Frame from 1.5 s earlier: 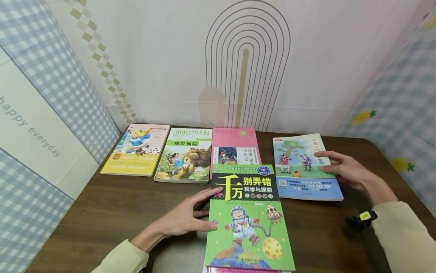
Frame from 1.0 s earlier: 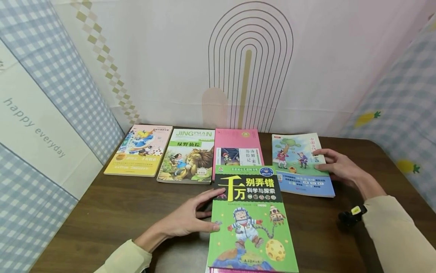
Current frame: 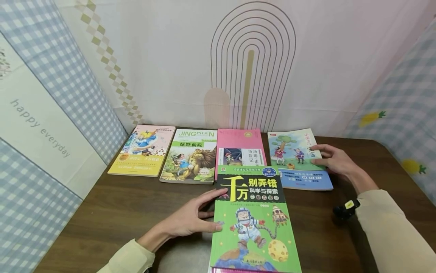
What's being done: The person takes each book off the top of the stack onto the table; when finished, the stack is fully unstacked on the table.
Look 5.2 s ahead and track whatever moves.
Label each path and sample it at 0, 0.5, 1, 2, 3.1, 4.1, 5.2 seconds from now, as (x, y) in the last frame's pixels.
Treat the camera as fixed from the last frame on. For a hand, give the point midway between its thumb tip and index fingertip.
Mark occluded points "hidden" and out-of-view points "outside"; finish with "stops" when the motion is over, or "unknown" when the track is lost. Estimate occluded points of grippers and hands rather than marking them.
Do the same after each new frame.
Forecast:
green astronaut book: (254, 217) (254, 217) (254, 217) (254, 217) (253, 216) (267, 224) (278, 231)
left hand: (227, 205) (227, 206) (227, 206) (226, 205) (227, 205) (225, 206) (227, 215)
right hand: (311, 154) (311, 153) (312, 154) (318, 148) (278, 206) (287, 213) (299, 223)

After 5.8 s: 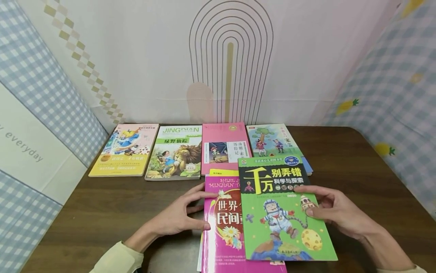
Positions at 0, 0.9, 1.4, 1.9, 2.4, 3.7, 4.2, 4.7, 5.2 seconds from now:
green astronaut book: (283, 207) (316, 181) (338, 172) (353, 174) (351, 177) (337, 157) (335, 154) (332, 152) (331, 152)
right hand: (302, 200) (336, 175) (358, 165) (371, 166) (363, 167) (354, 155) (354, 151) (350, 148) (353, 140)

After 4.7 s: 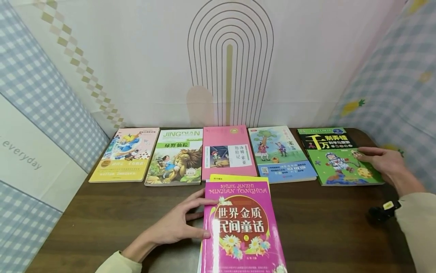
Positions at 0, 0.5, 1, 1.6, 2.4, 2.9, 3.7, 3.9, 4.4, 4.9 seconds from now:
magenta folk tales book: (242, 229) (242, 229) (242, 229) (242, 229) (249, 237) (242, 239) (224, 240) (221, 240) (217, 239) (212, 239)
right hand: (356, 150) (359, 142) (299, 182) (270, 200) (276, 206) (276, 209) (273, 211) stops

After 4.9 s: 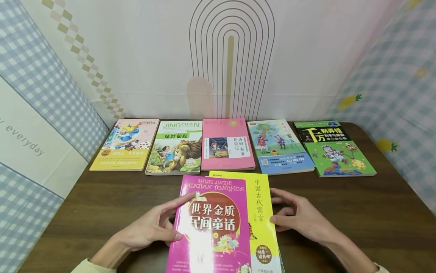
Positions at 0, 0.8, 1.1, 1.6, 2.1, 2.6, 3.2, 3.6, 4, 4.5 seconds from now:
magenta folk tales book: (211, 225) (159, 224) (143, 226) (110, 225) (96, 224) (90, 224) stops
yellow book with tiger cover: (260, 218) (260, 218) (260, 218) (260, 218) (260, 218) (260, 218) (260, 218) (260, 218) (260, 218) (238, 224)
left hand: (190, 213) (139, 210) (123, 212) (94, 210) (79, 207) (73, 206) (67, 209) (141, 198) (201, 206) (210, 210)

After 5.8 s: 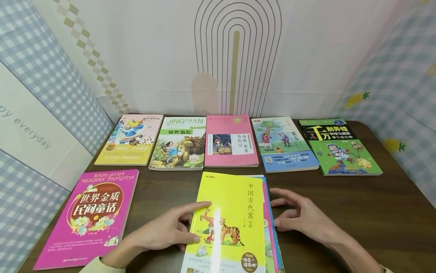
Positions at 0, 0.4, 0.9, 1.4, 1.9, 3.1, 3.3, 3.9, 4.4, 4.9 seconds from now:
yellow book with tiger cover: (228, 225) (223, 224) (215, 223) (197, 219) (179, 217) (164, 221) (163, 220) (165, 215) stops
pink book with two girls cover: (269, 231) (269, 231) (269, 231) (269, 231) (269, 231) (269, 231) (269, 231) (269, 231) (239, 224) (247, 227)
left hand: (208, 220) (204, 220) (196, 220) (177, 215) (157, 213) (146, 214) (145, 215) (170, 210) (204, 215) (212, 210)

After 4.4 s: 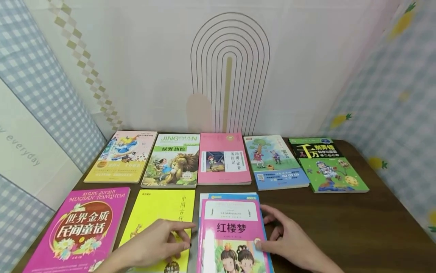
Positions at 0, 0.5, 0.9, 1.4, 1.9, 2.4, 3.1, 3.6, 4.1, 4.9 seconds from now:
pink book with two girls cover: (233, 239) (241, 243) (249, 245) (252, 244) (256, 244) (260, 243) (292, 231) (316, 232) (309, 236) (306, 234)
left hand: (197, 232) (205, 227) (210, 229) (214, 232) (216, 230) stops
right hand: (261, 218) (263, 219) (269, 222) (274, 236) (277, 233) (282, 228) (313, 214) (334, 213) (323, 217) (319, 217)

